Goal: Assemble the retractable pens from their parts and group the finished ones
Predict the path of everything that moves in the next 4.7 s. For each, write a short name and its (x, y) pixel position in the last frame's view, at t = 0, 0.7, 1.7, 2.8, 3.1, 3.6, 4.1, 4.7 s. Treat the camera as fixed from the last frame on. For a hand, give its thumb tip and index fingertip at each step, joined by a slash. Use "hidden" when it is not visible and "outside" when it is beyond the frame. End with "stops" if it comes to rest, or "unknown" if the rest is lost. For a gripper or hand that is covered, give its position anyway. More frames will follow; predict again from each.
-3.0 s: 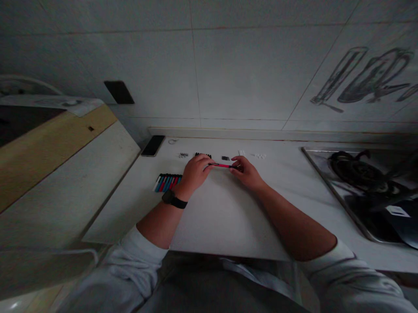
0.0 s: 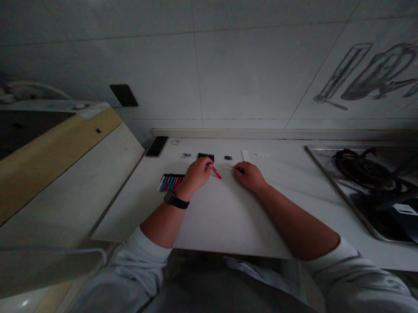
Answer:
red pen barrel: (216, 171) (215, 174) (186, 183) stops
black pen grip section: (240, 170) (239, 170) (240, 171) (220, 174) (220, 174) stops
thin white pen refill: (230, 168) (227, 170) (229, 170) (232, 166) (246, 156) stops
left hand: (211, 165)/(214, 166) (215, 168)/(216, 168) (189, 174)/(189, 176) (222, 177)/(223, 174) (221, 178)/(223, 174) (221, 179)/(223, 177) stops
right hand: (235, 171)/(233, 171) (234, 171)/(233, 172) (235, 172)/(233, 173) (234, 163)/(236, 166) (246, 155)/(245, 156) (255, 158)/(254, 156) (255, 164)/(252, 162) (252, 162)/(249, 160)

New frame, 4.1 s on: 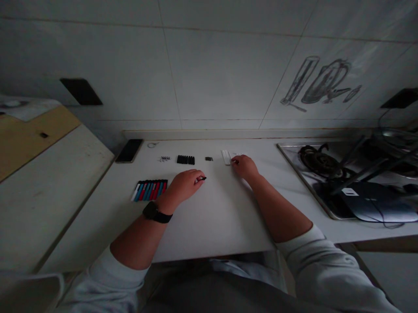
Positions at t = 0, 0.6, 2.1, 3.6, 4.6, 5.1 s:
black pen grip section: (202, 178) (202, 179) (199, 174) (199, 176) (205, 171) (204, 170)
left hand: (203, 181)/(204, 179) (203, 182)/(204, 180) (200, 175)/(203, 173) (201, 178)/(202, 173) (200, 171)/(199, 176) (198, 170)/(198, 175)
right hand: (235, 163)/(232, 161) (232, 161)/(229, 159) (216, 164)/(216, 164) (217, 159)/(215, 159) (209, 167)/(212, 178) (207, 174)/(207, 171)

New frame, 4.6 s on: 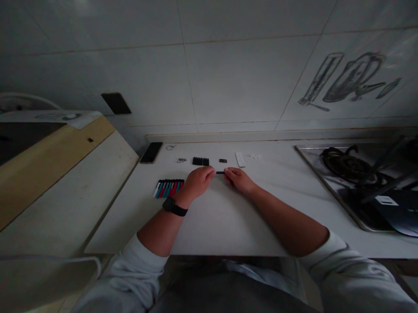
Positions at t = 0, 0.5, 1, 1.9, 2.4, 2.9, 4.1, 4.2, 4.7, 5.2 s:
black pen grip section: (219, 172) (219, 171) (219, 174) (219, 177) (219, 178) (222, 180) (209, 160) (210, 161) (214, 161) (209, 161)
left hand: (214, 172)/(214, 177) (213, 171)/(212, 176) (214, 173)/(212, 179) (175, 162)/(179, 163) (178, 165)/(181, 164) (216, 186)/(219, 171) (210, 167)/(209, 159) (209, 168)/(209, 158) (215, 167)/(214, 159) (208, 167)/(209, 160)
right hand: (223, 169)/(226, 179) (221, 175)/(221, 172) (222, 175)/(222, 177) (221, 179)/(222, 176) (221, 179)/(221, 177) (221, 177)/(221, 172) (222, 173)/(221, 172) stops

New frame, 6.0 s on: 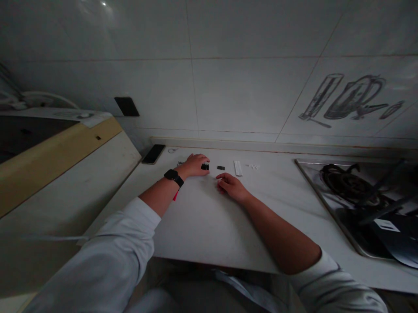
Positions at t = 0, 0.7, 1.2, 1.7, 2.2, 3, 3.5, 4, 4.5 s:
red pen barrel: (176, 196) (176, 196) (176, 196) (176, 196) (176, 196) (176, 196) (176, 196) (178, 192) (201, 190)
left hand: (208, 172)/(210, 163) (211, 184)/(215, 175) (215, 182)/(212, 187) (214, 182)/(208, 191) (209, 177)/(212, 182) (211, 177)/(211, 186) (183, 160)/(183, 166) (176, 189)/(174, 191) (202, 194)/(197, 195)
right hand: (218, 181)/(217, 180) (218, 182)/(218, 179) (219, 184)/(222, 187) (221, 185)/(221, 189) stops

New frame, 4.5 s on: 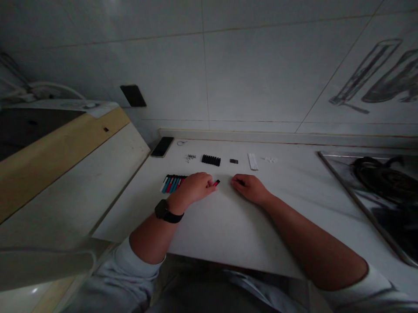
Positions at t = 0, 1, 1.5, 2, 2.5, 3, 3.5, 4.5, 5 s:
red pen barrel: (213, 184) (222, 174) (225, 176) (235, 181) (251, 183) hidden hidden (248, 186) (248, 186)
black pen grip section: (219, 162) (219, 162) (219, 162) (219, 162) (219, 162) (219, 162) (219, 162) (230, 162) (236, 172)
left hand: (215, 189)/(209, 189) (223, 175)/(221, 173) (224, 177)/(222, 175) (223, 177)/(224, 175) (186, 165)/(187, 158) (189, 166)/(191, 162) (203, 169)/(205, 169) (208, 166)/(209, 166) (226, 168)/(226, 167)
right hand: (233, 183)/(232, 187) (229, 187)/(227, 180) (231, 186)/(228, 178) (236, 183)/(232, 182) (255, 183)/(252, 185) (246, 183)/(247, 180) (230, 171)/(227, 163) (229, 165)/(225, 162) (237, 171)/(237, 171)

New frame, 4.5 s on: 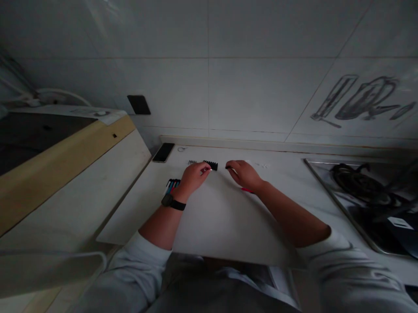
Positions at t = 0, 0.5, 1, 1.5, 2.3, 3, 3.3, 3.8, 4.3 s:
black pen grip section: (229, 168) (235, 177) (236, 180) (234, 176) (233, 176) (231, 175) (231, 175) (231, 178) (227, 172)
left hand: (209, 171)/(211, 171) (226, 173)/(226, 172) (227, 177)/(226, 175) (228, 178)/(226, 176) (228, 177)/(225, 176) (227, 176)/(224, 175) (226, 176)/(224, 175) (227, 181)/(228, 176) (222, 175)/(223, 175)
right hand: (228, 170)/(224, 168) (236, 176)/(235, 176) (237, 175)/(236, 179) (235, 176)/(234, 175) (234, 179)/(234, 174) (235, 177)/(234, 177) (235, 178)/(234, 177) (233, 180)/(231, 179) (239, 173)/(237, 166)

